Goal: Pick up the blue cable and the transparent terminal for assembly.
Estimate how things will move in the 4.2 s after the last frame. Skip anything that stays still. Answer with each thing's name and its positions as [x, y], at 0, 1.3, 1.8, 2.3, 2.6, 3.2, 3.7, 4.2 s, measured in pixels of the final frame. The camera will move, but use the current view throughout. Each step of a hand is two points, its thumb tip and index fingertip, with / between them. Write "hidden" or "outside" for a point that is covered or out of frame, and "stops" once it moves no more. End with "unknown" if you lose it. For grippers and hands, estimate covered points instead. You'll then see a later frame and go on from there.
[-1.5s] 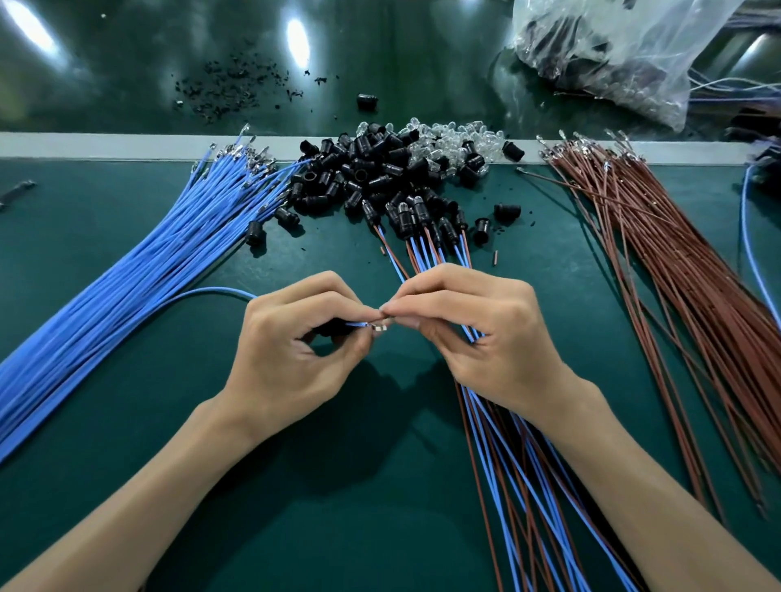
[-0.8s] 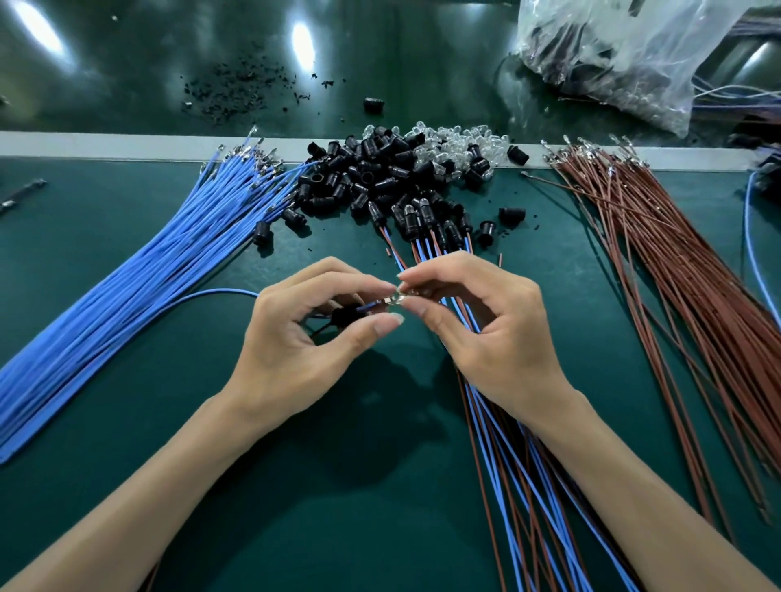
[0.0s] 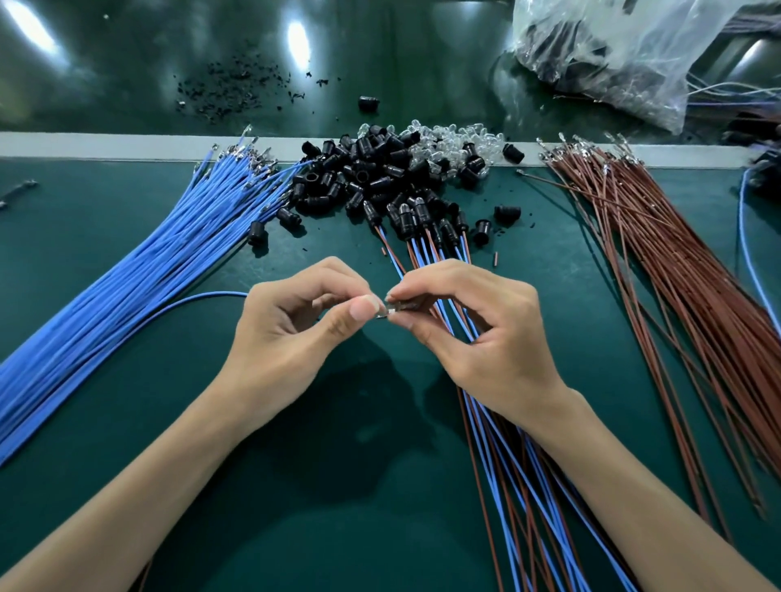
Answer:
blue cable paired with brown cable: [220, 293] [217, 320] [211, 318] [211, 323] [209, 325] [207, 316] [197, 321] [195, 346]
transparent bulb terminal: [393, 305] [393, 309] [393, 317] [393, 313] [393, 314] [391, 326] [387, 329] [395, 323]
left hand: [386, 296]/[389, 318] [387, 290]/[383, 323] [386, 311]/[377, 347] [385, 307]/[384, 318] [384, 307]/[389, 320] [387, 324]/[383, 339] [390, 330]/[372, 348] [400, 329]/[383, 343]
right hand: [396, 308]/[396, 289] [395, 305]/[403, 276] [388, 315]/[393, 285] [391, 308]/[397, 284] [392, 308]/[398, 286] [386, 324]/[390, 299] stops

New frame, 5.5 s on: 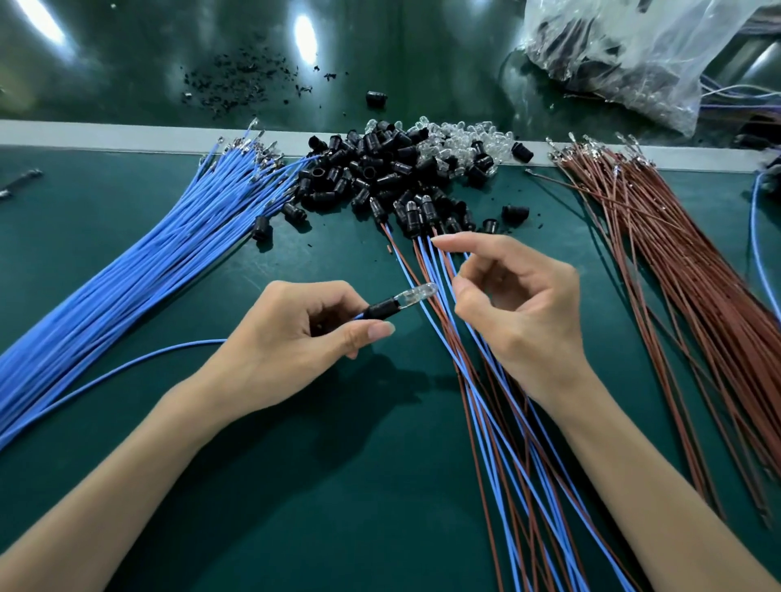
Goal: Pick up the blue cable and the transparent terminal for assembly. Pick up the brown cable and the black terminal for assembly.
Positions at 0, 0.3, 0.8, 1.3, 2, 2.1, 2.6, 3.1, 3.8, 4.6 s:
blue cable paired with brown cable: [193, 344] [190, 353] [174, 364] [181, 367] [480, 385] hidden hidden hidden hidden hidden
black terminal socket: [383, 309] [401, 330] [420, 337] [435, 309] hidden hidden hidden hidden hidden hidden
transparent bulb terminal: [417, 294] [429, 322] [449, 335] hidden hidden hidden hidden hidden hidden hidden
black terminal socket: hidden hidden hidden hidden hidden hidden hidden hidden [472, 321] [487, 293]
brown cable: hidden hidden hidden hidden hidden hidden hidden [602, 246] [527, 236] [547, 185]
left hand: [392, 328]/[371, 343] [393, 340]/[384, 360] [389, 335]/[384, 369] [400, 318]/[396, 352] [434, 231]/[425, 270] [435, 220]/[400, 273] [368, 187]/[355, 177] [365, 202]/[351, 188] [469, 327]/[476, 336] [489, 300]/[487, 309]
right hand: [451, 282]/[437, 242] [383, 353]/[377, 307] [395, 343]/[408, 329] [418, 316]/[420, 302] [517, 234]/[499, 223] [517, 232]/[492, 221] [511, 252]/[484, 218] [603, 251]/[621, 243] [575, 195]/[579, 199] [487, 226]/[467, 240]

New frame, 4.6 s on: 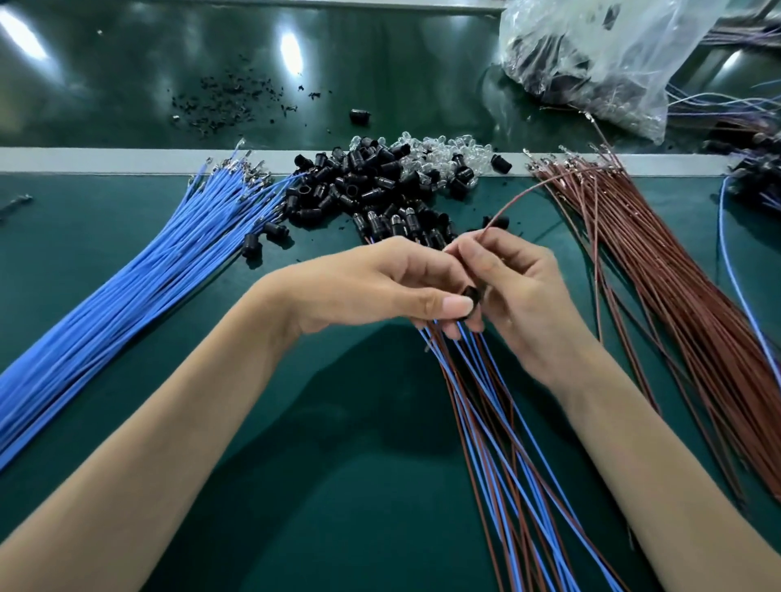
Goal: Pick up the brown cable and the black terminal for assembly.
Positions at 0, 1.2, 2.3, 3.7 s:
black terminal socket: [469, 300] [416, 301] [427, 303] [433, 330]
brown cable: [519, 198] [534, 215] [504, 241] [409, 348]
left hand: [471, 308]/[470, 316] [424, 318]/[420, 310] [435, 305]/[432, 312] [446, 338]/[431, 345]
right hand: [465, 237]/[447, 251] [481, 226]/[474, 236] [508, 208]/[476, 233] [518, 214]/[462, 236]

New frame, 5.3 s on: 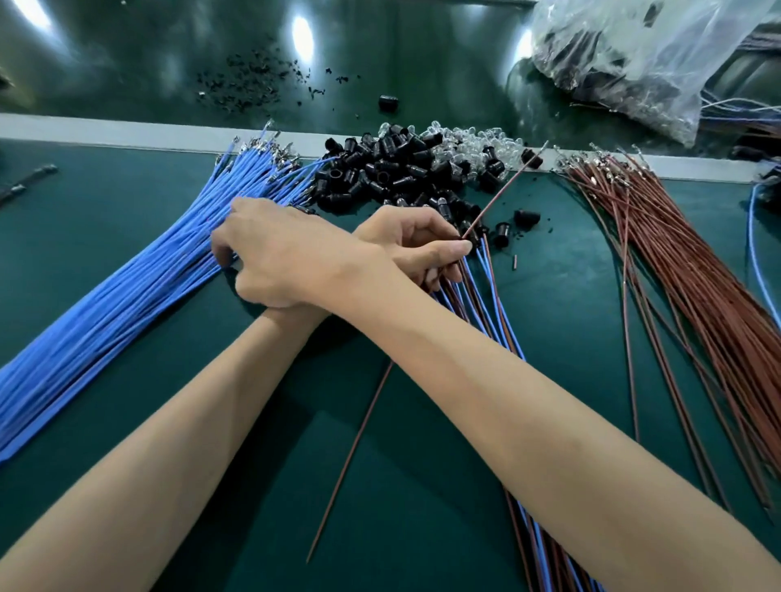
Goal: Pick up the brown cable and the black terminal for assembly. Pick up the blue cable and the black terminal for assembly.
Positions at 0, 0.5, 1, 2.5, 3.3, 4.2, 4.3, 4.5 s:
black terminal socket: hidden [458, 246] [425, 231] [448, 273] [450, 294] stops
brown cable: hidden [422, 304] [381, 320] [417, 333] [401, 352] [371, 355] stops
blue cable: hidden hidden [396, 271] [644, 191] [580, 192] [574, 198] stops

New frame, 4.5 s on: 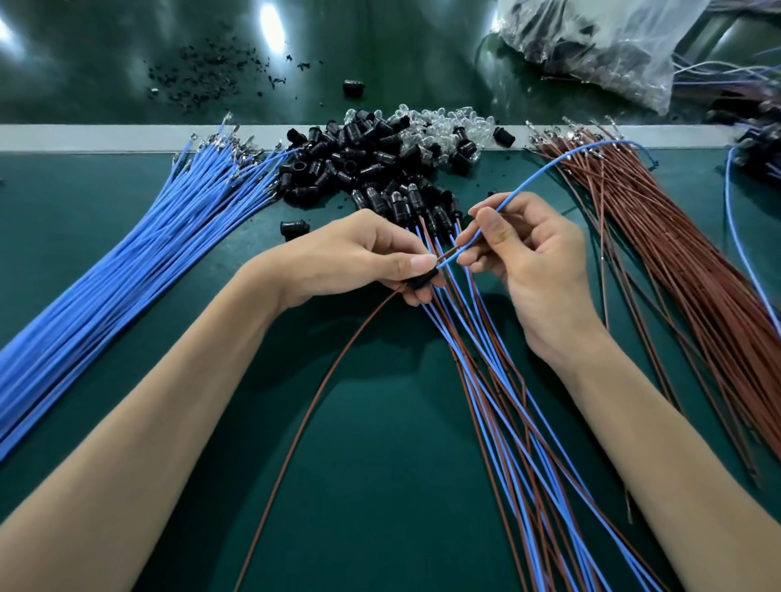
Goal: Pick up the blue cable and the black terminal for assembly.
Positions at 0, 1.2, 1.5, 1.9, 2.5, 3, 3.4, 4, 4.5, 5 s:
black terminal socket: [421, 278] [424, 278] [420, 280] [405, 278] hidden hidden hidden hidden hidden [405, 247]
brown cable: [342, 354] [332, 361] [330, 357] [318, 346] [284, 333] [275, 304] [274, 303] [274, 327] [103, 401] [189, 337]
blue cable: [541, 171] [514, 191] [453, 249] [430, 258] [295, 294] [266, 290] [262, 294] [275, 298] [172, 332] [200, 310]
left hand: [436, 261]/[443, 286] [441, 262]/[442, 283] [440, 266]/[435, 284] [426, 267]/[423, 283] [396, 259]/[394, 269] [377, 252]/[376, 264] [381, 257]/[378, 267] [422, 268]/[419, 279] [436, 250]/[432, 266] [448, 234]/[431, 254]
right hand: [477, 210]/[477, 213] [466, 222]/[451, 230] [467, 222]/[452, 237] [467, 224]/[444, 234] [555, 178]/[546, 185] [478, 223]/[475, 208] [475, 226]/[469, 209] [449, 245]/[444, 235] [438, 249]/[442, 245] [445, 127]/[437, 108]

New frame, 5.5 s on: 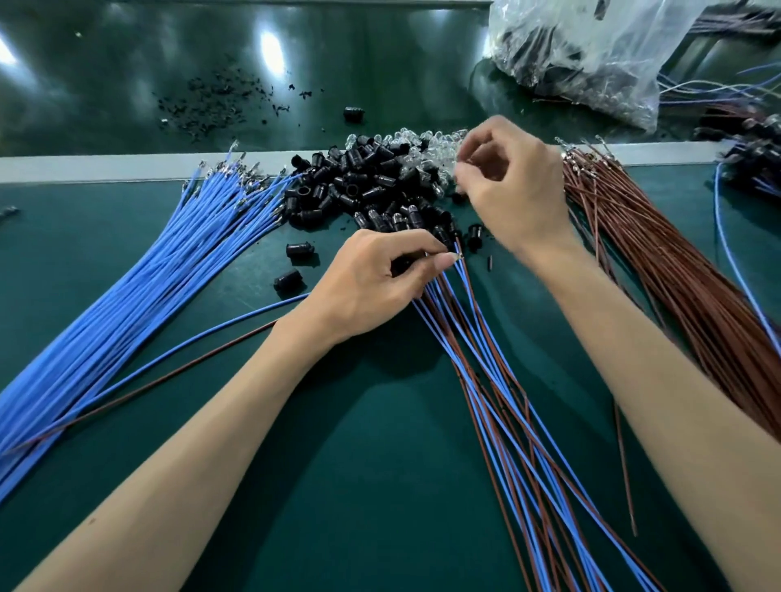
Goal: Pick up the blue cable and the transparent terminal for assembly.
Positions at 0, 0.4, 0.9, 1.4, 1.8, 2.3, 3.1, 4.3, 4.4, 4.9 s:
transparent bulb terminal: [463, 162] [451, 251] [453, 253] [446, 251] [448, 253] [445, 251] [450, 250] [454, 240] [457, 239] [461, 243]
left hand: [449, 250]/[446, 260] [439, 249]/[446, 252] [445, 251]/[441, 261] [437, 256]/[440, 262] [441, 258]/[435, 267] [441, 256]/[436, 266] [447, 256]/[440, 259] [446, 227]/[452, 233] [445, 224]/[453, 231] [451, 230]/[455, 249]
right hand: [462, 164]/[458, 161] [453, 238]/[449, 236] [453, 258]/[449, 254] [445, 262]/[443, 254] [451, 255]/[447, 244] [447, 261]/[446, 239] [450, 250]/[451, 234] [451, 246]/[474, 222] stops

